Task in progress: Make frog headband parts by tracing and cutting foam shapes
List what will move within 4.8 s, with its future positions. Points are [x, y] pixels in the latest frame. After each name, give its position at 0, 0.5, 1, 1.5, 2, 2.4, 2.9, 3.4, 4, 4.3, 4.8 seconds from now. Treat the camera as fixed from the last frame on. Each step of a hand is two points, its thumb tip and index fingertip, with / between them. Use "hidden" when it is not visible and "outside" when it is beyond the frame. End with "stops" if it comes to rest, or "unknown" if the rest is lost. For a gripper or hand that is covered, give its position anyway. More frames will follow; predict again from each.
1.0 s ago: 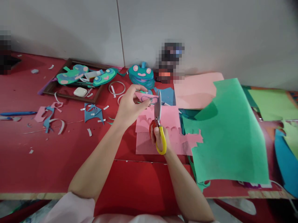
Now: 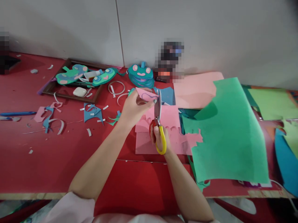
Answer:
small pink foam piece with traced outline: [147, 96] [147, 93] [149, 93] [150, 93] [149, 93] [149, 93] [149, 93] [149, 92] [150, 91] [150, 91] [153, 89]
left hand: [157, 100]/[152, 93] [156, 99]/[154, 98] [155, 99]/[154, 99] [157, 101]/[156, 101] [155, 101]/[154, 102] [155, 101]/[154, 102] [154, 101]/[154, 102] [154, 101]/[154, 102] [153, 101]/[155, 100] [154, 100]/[154, 100] [153, 99]/[151, 100]

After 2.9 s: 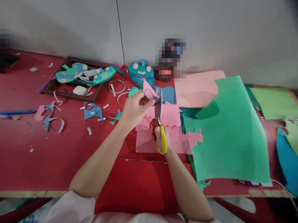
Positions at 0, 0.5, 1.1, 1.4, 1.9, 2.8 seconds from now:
small pink foam piece with traced outline: [149, 91] [149, 90] [150, 90] [150, 89] [153, 87] [156, 89]

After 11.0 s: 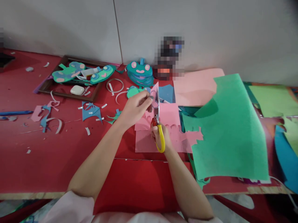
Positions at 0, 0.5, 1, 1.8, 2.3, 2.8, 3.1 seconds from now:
small pink foam piece with traced outline: [154, 95] [154, 95] [153, 95] [151, 95] [153, 101] [154, 104] [154, 104]

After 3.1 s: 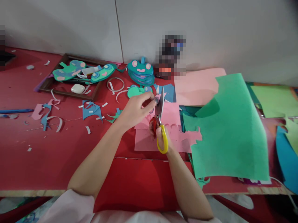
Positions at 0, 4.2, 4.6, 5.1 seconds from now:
small pink foam piece with traced outline: [155, 103] [148, 91] stops
left hand: [157, 100]/[153, 107] [156, 94]/[156, 95] [155, 98]/[156, 99] [153, 99]/[156, 99]

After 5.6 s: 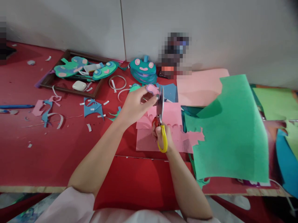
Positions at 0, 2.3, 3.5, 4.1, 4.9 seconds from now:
scissors with yellow and red handles: [161, 121] hidden [189, 110] [200, 122] [162, 121]
small pink foam piece with traced outline: [153, 90] [152, 87] [172, 107] [159, 94] [161, 91]
pink foam sheet with cut edges: [166, 129] [166, 129] [167, 132] [154, 130] [154, 130]
left hand: [157, 97]/[158, 98] [155, 94]/[154, 96] [167, 110]/[169, 109] [157, 99]/[156, 99] [160, 96]/[160, 97]

